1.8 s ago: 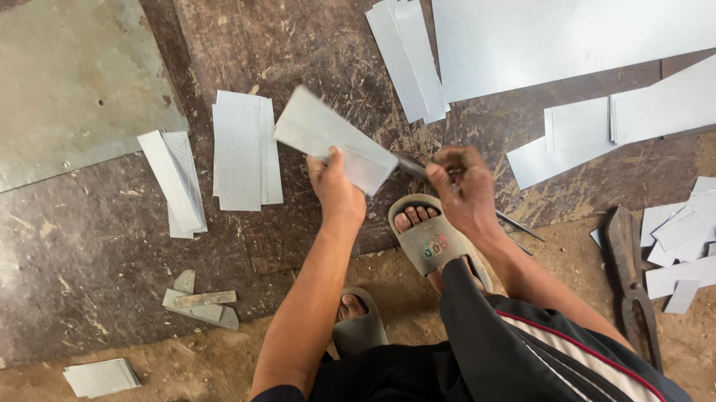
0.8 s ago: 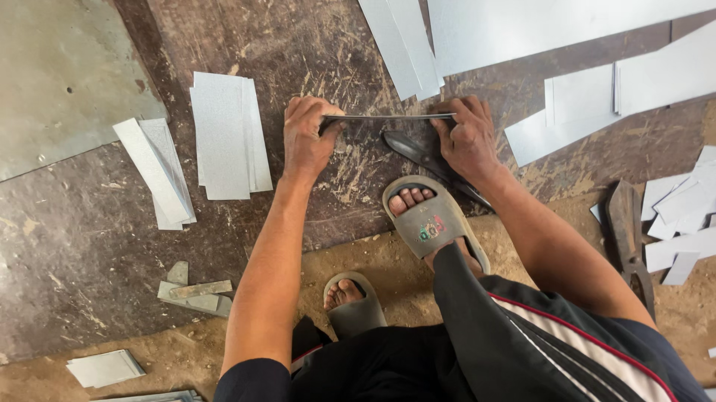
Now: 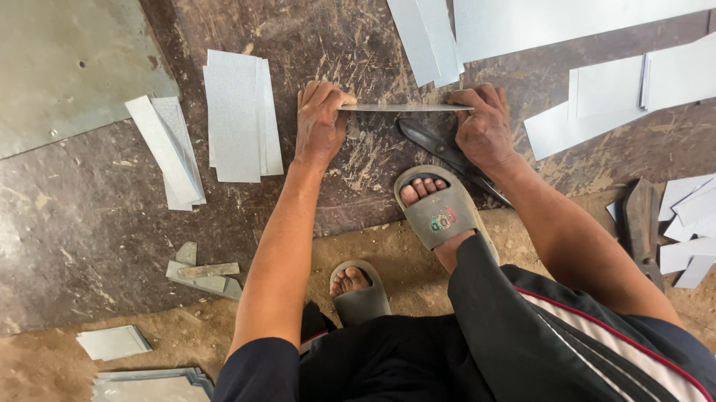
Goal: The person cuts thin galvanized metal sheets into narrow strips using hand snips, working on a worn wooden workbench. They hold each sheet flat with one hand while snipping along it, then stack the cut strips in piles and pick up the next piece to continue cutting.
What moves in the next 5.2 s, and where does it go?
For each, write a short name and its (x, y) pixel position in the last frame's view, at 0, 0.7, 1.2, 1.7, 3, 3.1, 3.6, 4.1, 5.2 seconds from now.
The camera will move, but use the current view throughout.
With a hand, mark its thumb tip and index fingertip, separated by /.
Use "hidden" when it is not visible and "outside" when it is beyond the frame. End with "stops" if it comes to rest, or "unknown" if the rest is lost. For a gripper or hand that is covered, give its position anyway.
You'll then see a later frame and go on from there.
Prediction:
long dark metal snips: (453, 160) (453, 160) (453, 160) (453, 160) (453, 160) (452, 167) (477, 182) (439, 147) (428, 129)
small stack of galvanized sheets: (403, 107) (413, 85) (461, 127) (477, 97) (343, 96) (343, 88) (342, 74) (377, 33) (392, 22)
narrow galvanized template strip: (403, 108) (390, 82) (443, 123) (463, 89) (325, 100) (325, 93) (326, 82) (360, 44) (374, 31)
left hand: (346, 110)/(351, 102) (390, 86)/(382, 56) (431, 125)/(426, 78) (424, 133)/(420, 92) (334, 101)/(303, 68) (330, 92)/(298, 61) (332, 82)/(298, 57) (365, 43)/(325, 22) (379, 33)/(338, 1)
right hand: (459, 110)/(454, 108) (452, 142)/(445, 130) (462, 101)/(461, 107) (480, 65)/(483, 68) (493, 197)/(511, 174) (498, 210)/(511, 194) (515, 222)/(524, 235) (496, 209)/(487, 203) (483, 193)/(483, 194)

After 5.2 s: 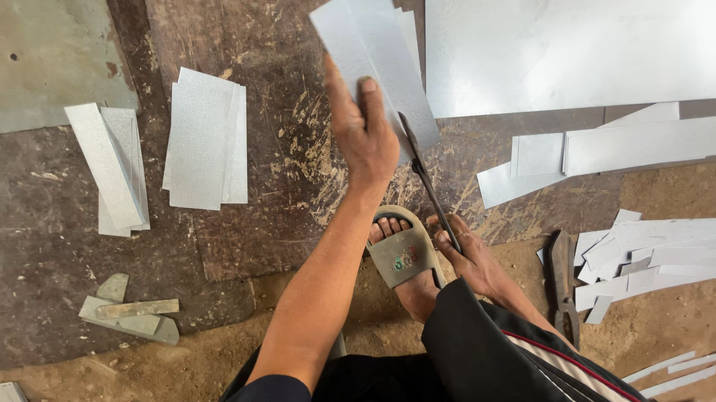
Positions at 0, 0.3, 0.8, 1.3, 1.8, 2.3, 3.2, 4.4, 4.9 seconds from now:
long dark metal snips: (425, 179) (419, 173) (416, 171) (407, 161) (410, 152) (399, 133) (388, 92) (491, 134) (488, 137)
small stack of galvanized sheets: (377, 76) (376, 78) (382, 83) (386, 100) (404, 109) (408, 125) (398, 96) (417, 91) (417, 91)
narrow galvanized template strip: (359, 80) (354, 82) (357, 88) (362, 106) (377, 118) (383, 133) (377, 100) (431, 161) (433, 177)
small stack of galvanized sheets: (201, 138) (201, 138) (201, 138) (201, 138) (201, 138) (201, 138) (201, 138) (201, 138) (176, 132)
left hand: (365, 83)/(328, 49) (364, 87)/(326, 52) (366, 96)/(324, 64) (371, 114)/(335, 84) (385, 125)/(354, 92) (389, 134)/(363, 102) (376, 91)/(358, 66) (405, 143)/(398, 129) (206, 155)/(126, 119)
right hand: (441, 235)/(440, 236) (435, 228)/(440, 243) (430, 224)/(439, 238) (425, 216)/(432, 226) (422, 208)/(429, 214) (416, 206)/(424, 206) (407, 165)/(410, 176) (430, 173)/(427, 161) (432, 186)/(431, 178)

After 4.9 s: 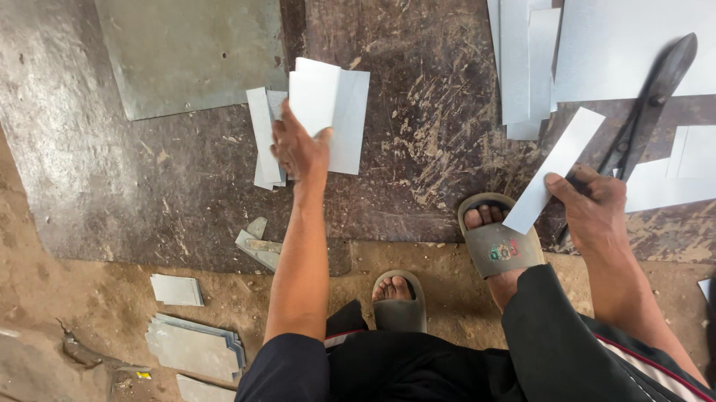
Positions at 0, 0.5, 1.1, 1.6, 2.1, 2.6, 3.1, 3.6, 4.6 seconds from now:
narrow galvanized template strip: (554, 170) (555, 176) (514, 146) (492, 142) (478, 143) (478, 147) (478, 149) (479, 111) (538, 166)
small stack of galvanized sheets: (313, 112) (345, 109) (495, 148) (508, 119) (484, 140) (485, 143) (484, 145) (498, 99) (570, 165)
left hand: (332, 133)/(281, 101) (332, 113)/(328, 117) (475, 144)/(473, 152) (480, 136)/(474, 125) (434, 142)/(428, 126) (435, 148)/(430, 140) (432, 145)/(431, 143) (449, 126)/(427, 106) (531, 167)/(537, 114)
right hand: (551, 180)/(552, 172) (552, 183)/(550, 177) (492, 168)/(512, 174) (521, 176)/(518, 181) (529, 156)/(536, 156) (524, 162)/(530, 149) (535, 155)/(533, 158) (515, 165)/(523, 178) (562, 142)/(564, 137)

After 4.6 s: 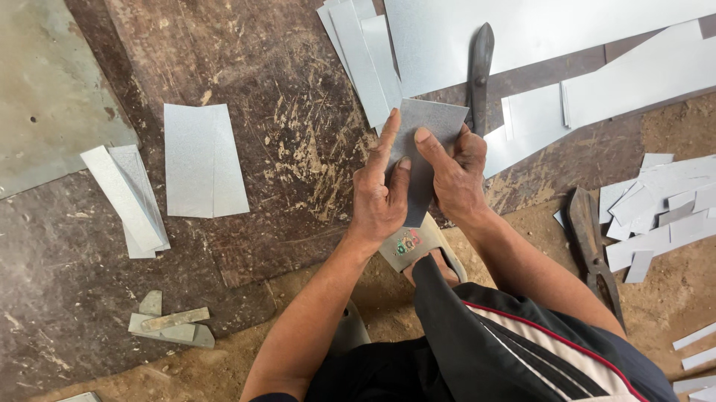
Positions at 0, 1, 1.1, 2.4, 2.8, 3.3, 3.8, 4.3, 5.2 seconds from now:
long dark metal snips: (478, 109) (478, 109) (478, 109) hidden hidden (485, 111) (428, 154) (422, 160) (416, 155)
narrow galvanized template strip: (409, 160) (454, 108) (447, 115) (380, 131) (369, 129) (303, 99) (308, 64) (331, 74) (324, 67)
small stack of galvanized sheets: (425, 159) (468, 114) (462, 123) (389, 125) (373, 124) (311, 87) (321, 50) (345, 64) (339, 57)
left hand: (405, 162)/(393, 114) (399, 173)/(390, 150) (399, 173)/(385, 132) (382, 137)/(378, 121) (376, 125)/(379, 117) (319, 109)/(314, 98) (306, 66)/(301, 56) (331, 74)/(329, 67) (332, 72)/(323, 76)
right hand: (421, 134)/(423, 128) (494, 87)/(495, 88) (471, 94)/(470, 94) (401, 205)/(417, 190) (395, 210)/(395, 195) (494, 192)/(495, 185) (459, 218)/(452, 210) (450, 219)/(444, 206) (442, 206)/(445, 215)

